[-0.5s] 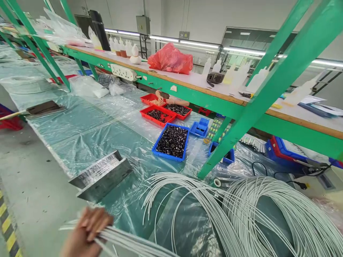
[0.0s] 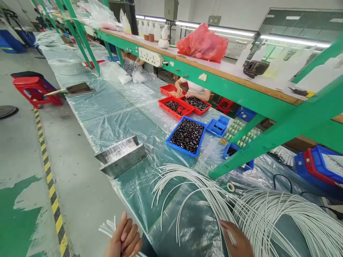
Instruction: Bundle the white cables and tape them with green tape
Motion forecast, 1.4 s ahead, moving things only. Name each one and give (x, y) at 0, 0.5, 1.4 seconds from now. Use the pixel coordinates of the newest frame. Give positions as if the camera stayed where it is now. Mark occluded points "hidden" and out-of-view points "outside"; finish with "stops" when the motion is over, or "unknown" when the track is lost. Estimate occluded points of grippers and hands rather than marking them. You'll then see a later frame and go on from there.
bundle of white cables: (118, 234) (113, 242) (105, 256)
loose bunch of curved white cables: (212, 193) (212, 193) (201, 181)

